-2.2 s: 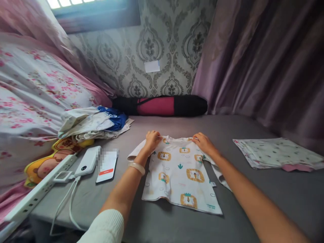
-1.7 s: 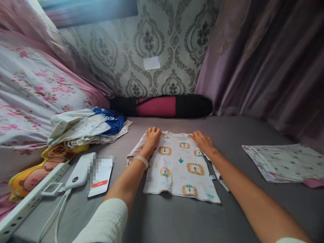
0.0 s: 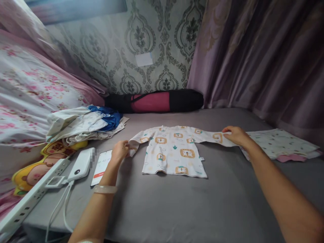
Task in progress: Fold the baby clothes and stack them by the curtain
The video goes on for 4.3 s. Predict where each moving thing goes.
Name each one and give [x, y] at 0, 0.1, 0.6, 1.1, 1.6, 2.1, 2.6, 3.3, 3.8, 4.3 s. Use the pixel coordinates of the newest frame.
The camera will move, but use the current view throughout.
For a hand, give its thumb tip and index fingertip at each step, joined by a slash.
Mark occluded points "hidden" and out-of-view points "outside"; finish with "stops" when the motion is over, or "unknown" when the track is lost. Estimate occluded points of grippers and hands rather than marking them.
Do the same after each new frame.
left hand: [129, 147]/[131, 146] [127, 144]/[130, 142] [127, 130]/[125, 125] [131, 134]/[131, 133] [154, 128]/[156, 128] [144, 135]/[146, 133] [143, 137]/[145, 137] [149, 156]/[144, 161] [144, 163]/[140, 169] [158, 149]/[156, 149]

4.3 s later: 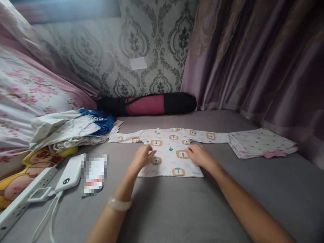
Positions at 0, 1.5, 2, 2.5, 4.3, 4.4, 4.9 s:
left hand: [154, 151]/[153, 152] [187, 139]/[185, 133] [190, 140]/[186, 132] [191, 141]/[186, 132] [156, 131]/[153, 130] [158, 134]/[151, 129] [155, 138]/[157, 131]
right hand: [187, 151]/[187, 155] [217, 138]/[228, 137] [209, 135]/[212, 134] [211, 122]/[211, 118] [159, 143]/[156, 137] [159, 144]/[156, 138] [164, 137]/[165, 132]

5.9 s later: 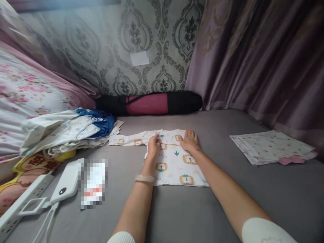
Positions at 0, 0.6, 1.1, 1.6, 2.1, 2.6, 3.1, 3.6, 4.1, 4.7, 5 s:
left hand: [158, 141]/[159, 135] [157, 140]/[160, 134] [158, 140]/[159, 134] [158, 140]/[159, 134] [157, 142]/[161, 135] [161, 139]/[163, 133] [165, 141]/[163, 134] [167, 141]/[162, 135] [134, 136]/[136, 137] [126, 142]/[120, 142] [125, 142]/[119, 141]
right hand: [180, 135]/[187, 130] [182, 136]/[188, 130] [182, 136]/[188, 130] [182, 136]/[188, 131] [182, 136]/[188, 131] [178, 136]/[181, 128] [172, 137]/[180, 130] [183, 136]/[190, 130] [183, 136]/[190, 130] [179, 136]/[178, 130] [162, 142]/[156, 140]

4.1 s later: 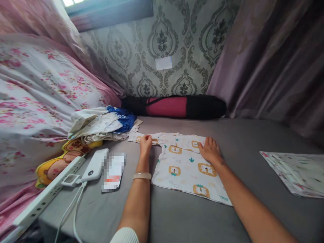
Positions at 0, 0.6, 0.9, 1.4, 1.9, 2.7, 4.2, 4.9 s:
left hand: [151, 136]/[152, 137] [143, 140]/[137, 139] [142, 140]/[137, 139] [140, 136]/[134, 134] unknown
right hand: [200, 143]/[208, 138] [196, 142]/[195, 136] [177, 146]/[171, 143] [164, 141]/[165, 139] [163, 140]/[164, 137] [160, 141]/[164, 135] [192, 144]/[193, 138] [199, 143]/[201, 139]

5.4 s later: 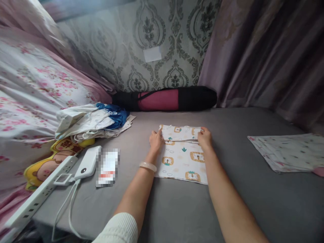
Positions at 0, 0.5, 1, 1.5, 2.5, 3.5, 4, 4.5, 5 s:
left hand: [160, 136]/[161, 130] [160, 135]/[162, 133] [173, 135]/[174, 130] [173, 133]/[171, 127] [153, 135]/[154, 139] [154, 140]/[154, 140] [156, 144]/[153, 139] [155, 160]/[153, 147] [156, 169]/[155, 153]
right hand: [198, 133]/[199, 128] [199, 131]/[199, 127] [176, 136]/[173, 130] [175, 135]/[176, 129] [208, 137]/[205, 135] [207, 144]/[207, 142] [207, 149]/[207, 144] [210, 171]/[207, 160] [217, 174]/[207, 162]

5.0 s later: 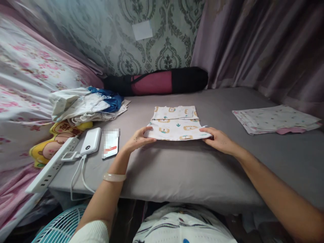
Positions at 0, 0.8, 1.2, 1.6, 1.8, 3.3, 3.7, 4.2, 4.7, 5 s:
white lion-print baby shirt: [177, 125] [178, 135] [178, 128] [178, 125] [178, 124] [178, 122] stops
left hand: [155, 140]/[153, 129] [143, 152]/[153, 149] [149, 136]/[154, 133] [152, 125]/[156, 123] [153, 122]/[156, 121] [151, 117]/[152, 118] [170, 115]/[168, 112] [174, 120]/[173, 114] [170, 119]/[165, 113] [167, 118]/[161, 114]
right hand: [206, 140]/[198, 132] [216, 154]/[203, 151] [209, 136]/[201, 134] [203, 123]/[200, 123] [201, 120]/[200, 120] [201, 114]/[199, 116] [190, 111]/[188, 108] [176, 121]/[174, 116] [180, 120]/[181, 114] [184, 119]/[188, 114]

